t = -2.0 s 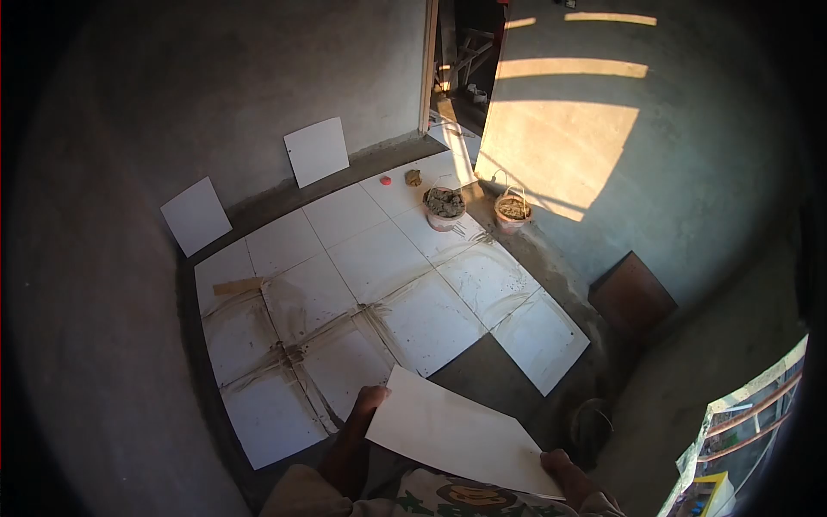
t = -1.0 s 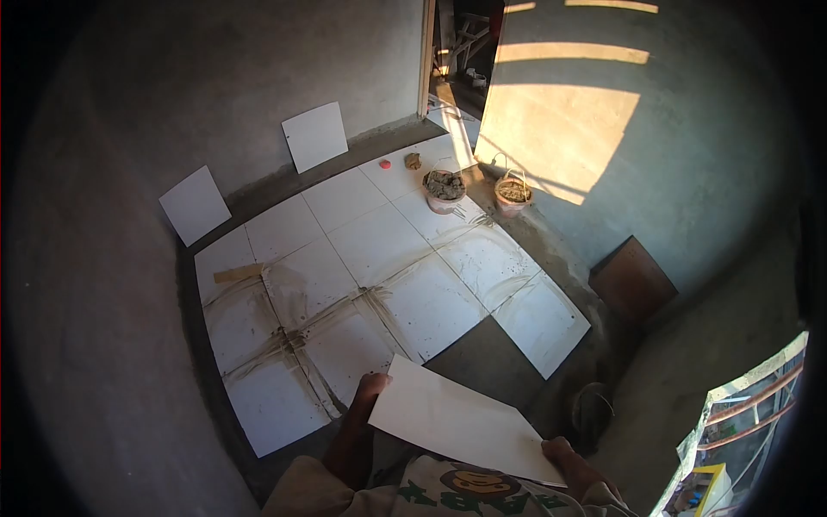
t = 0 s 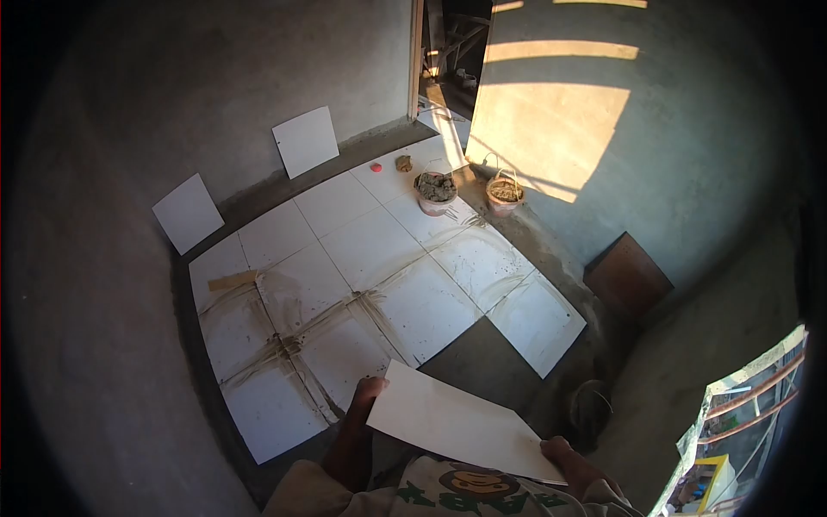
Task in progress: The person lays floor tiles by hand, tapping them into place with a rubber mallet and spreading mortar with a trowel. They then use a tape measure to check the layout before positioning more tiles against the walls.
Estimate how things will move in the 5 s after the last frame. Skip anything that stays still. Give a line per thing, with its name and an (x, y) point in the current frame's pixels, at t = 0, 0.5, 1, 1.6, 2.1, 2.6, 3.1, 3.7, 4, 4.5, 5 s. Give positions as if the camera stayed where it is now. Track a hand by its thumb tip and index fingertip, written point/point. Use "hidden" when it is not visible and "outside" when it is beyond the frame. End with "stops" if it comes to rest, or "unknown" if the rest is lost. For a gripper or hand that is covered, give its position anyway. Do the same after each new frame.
white tile with brown back: (457, 423) (457, 421) (473, 428) (476, 426) (465, 419) (464, 421) (462, 423) (484, 418) (509, 394) (616, 332) (660, 298)
left hand: (386, 388)/(385, 388) (381, 383)/(384, 387) (381, 380)/(384, 386) (383, 378)/(385, 385) (383, 382)/(385, 385) (383, 386)/(385, 392) (381, 383)/(383, 390) (392, 378)/(393, 380) (420, 356)/(423, 362) (550, 301)/(543, 305) (635, 261)/(629, 264)
right hand: (539, 446)/(547, 448) (538, 442)/(547, 447) (539, 447)/(540, 449) (539, 446)/(542, 449) (537, 442)/(542, 448) (537, 444)/(541, 447) (538, 441)/(543, 447) (549, 439)/(551, 441) (561, 415)/(565, 422) (626, 369)/(625, 378) (657, 367)/(655, 373)

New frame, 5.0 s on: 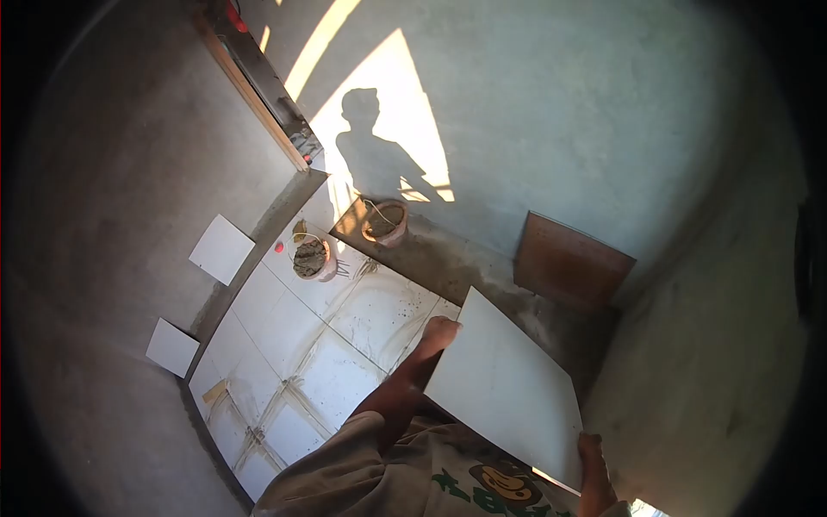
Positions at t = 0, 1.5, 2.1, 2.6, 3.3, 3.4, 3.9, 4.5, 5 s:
white tile with brown back: (509, 385) (559, 270) (552, 275) (562, 244) (539, 232) (539, 232) hidden hidden hidden
left hand: (459, 326)/(455, 330) (507, 272)/(506, 273) (509, 277)/(505, 280) (517, 246)/(521, 248) (468, 279)/(471, 281) (451, 280)/(454, 283) (407, 224)/(411, 228) (384, 253)/(391, 257) (343, 253)/(349, 254)
right hand: (580, 436)/(584, 439) (613, 315)/(621, 325) (606, 312)/(615, 318) (626, 279)/(623, 286) (616, 249)/(615, 261) (589, 232)/(589, 243) (472, 175)/(473, 182) (376, 154)/(383, 156) (360, 140)/(366, 141)

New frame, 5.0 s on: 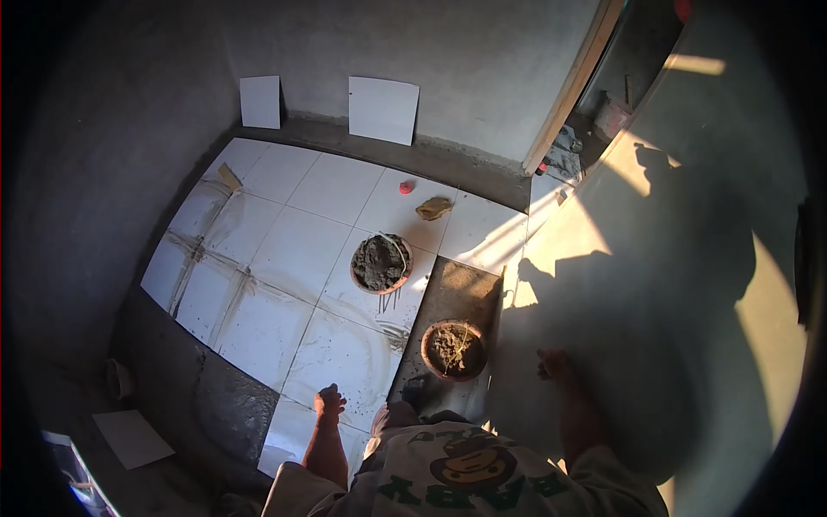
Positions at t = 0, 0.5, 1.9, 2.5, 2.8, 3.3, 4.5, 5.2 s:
left hand: (335, 386)/(339, 391) (328, 383)/(333, 388) (325, 410)/(337, 414) (319, 401)/(328, 405) (322, 359)/(327, 365) (374, 196)/(376, 201) (533, 87)/(531, 92) (602, 95)/(602, 100)
right hand: (540, 350)/(539, 359) (534, 356)/(534, 362) (544, 313)/(547, 317) (545, 315)/(548, 325) (535, 274)/(537, 284) (538, 213)/(539, 213) (567, 126)/(566, 133) (565, 162)/(561, 162)

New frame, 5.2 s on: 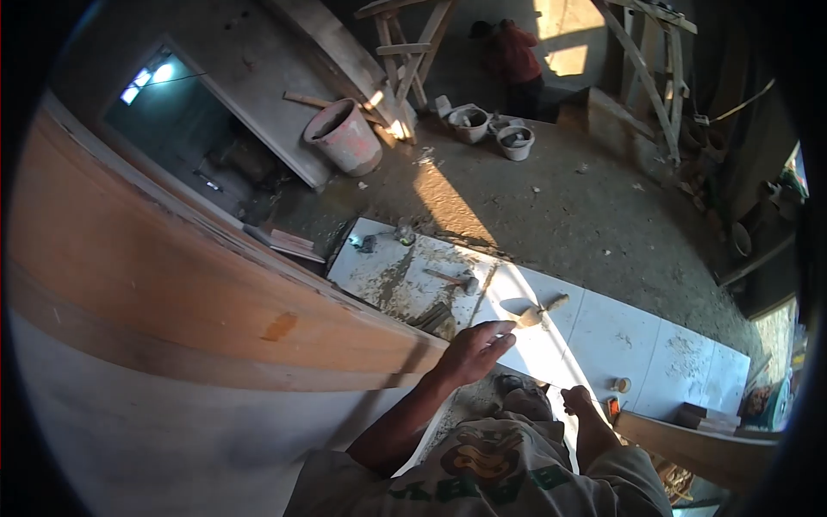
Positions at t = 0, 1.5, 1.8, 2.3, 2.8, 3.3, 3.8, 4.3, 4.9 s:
left hand: (511, 340)/(511, 327) (481, 273)/(471, 261) (483, 274)/(474, 261) (488, 278)/(479, 262) (491, 280)/(482, 263) (490, 284)/(481, 264) (494, 284)/(486, 266) (494, 288)/(490, 272) (490, 287)/(484, 278)
right hand: (564, 392)/(566, 404) (544, 330)/(549, 336) (541, 324)/(545, 331) (534, 326)/(539, 335) (541, 332)/(545, 342) (540, 337)/(544, 348) (535, 334)/(541, 346) (538, 334)/(543, 342) (572, 373)/(571, 375)

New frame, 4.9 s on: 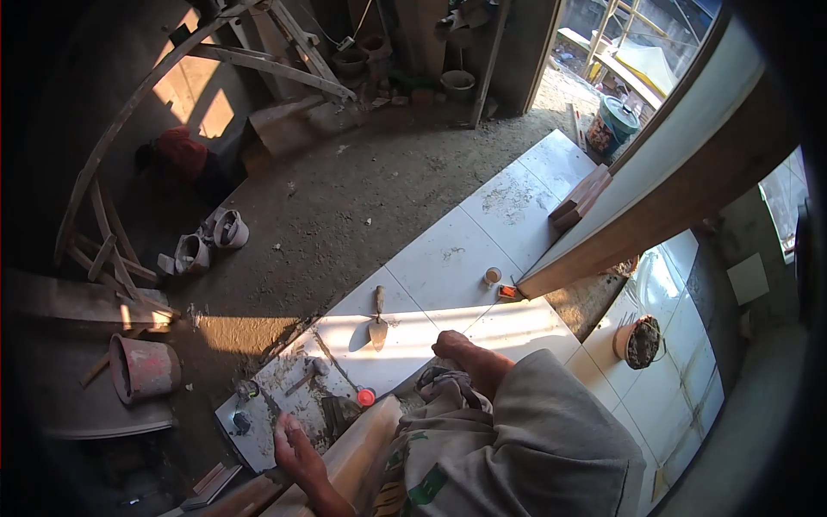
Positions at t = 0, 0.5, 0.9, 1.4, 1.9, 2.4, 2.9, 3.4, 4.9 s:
left hand: (291, 424)/(284, 416) (295, 420)/(287, 409) (283, 413)/(277, 398) (296, 413)/(292, 400) (361, 396)/(355, 383) (515, 409)/(501, 399) (580, 374)/(568, 370) (556, 388)/(545, 382) (629, 483)/(624, 477)
right hand: (438, 348)/(441, 348) (500, 381)/(504, 379) (553, 417)/(552, 415) (576, 436)/(575, 441) (585, 455)/(582, 455) (584, 485)/(577, 488) (539, 508)/(528, 510) (531, 514)/(518, 516) outside

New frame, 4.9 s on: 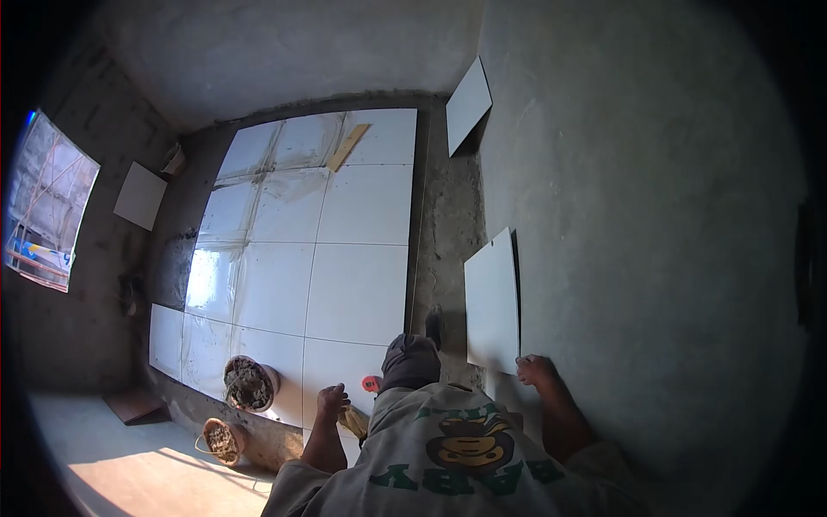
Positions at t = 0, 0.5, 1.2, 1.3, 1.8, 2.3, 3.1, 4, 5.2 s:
glossy white square tile: (468, 107) (468, 107) (468, 107) (468, 107) (468, 107) (468, 107) (468, 107) (469, 104) (438, 102)
left hand: (341, 385)/(343, 388) (358, 223)/(359, 232) (375, 171)/(377, 183) (376, 134)/(377, 147) (369, 122)/(371, 135) (387, 86)/(387, 96) (454, 108)/(456, 116) (467, 128)/(479, 138) (436, 126)/(444, 128)
right hand: (518, 359)/(519, 366) (516, 225)/(516, 235) (490, 121)/(497, 128) (486, 101)/(494, 108) (484, 92)/(491, 96) (474, 87)/(486, 84) (466, 75)/(474, 78) (459, 74)/(467, 69) (434, 69)/(442, 65)

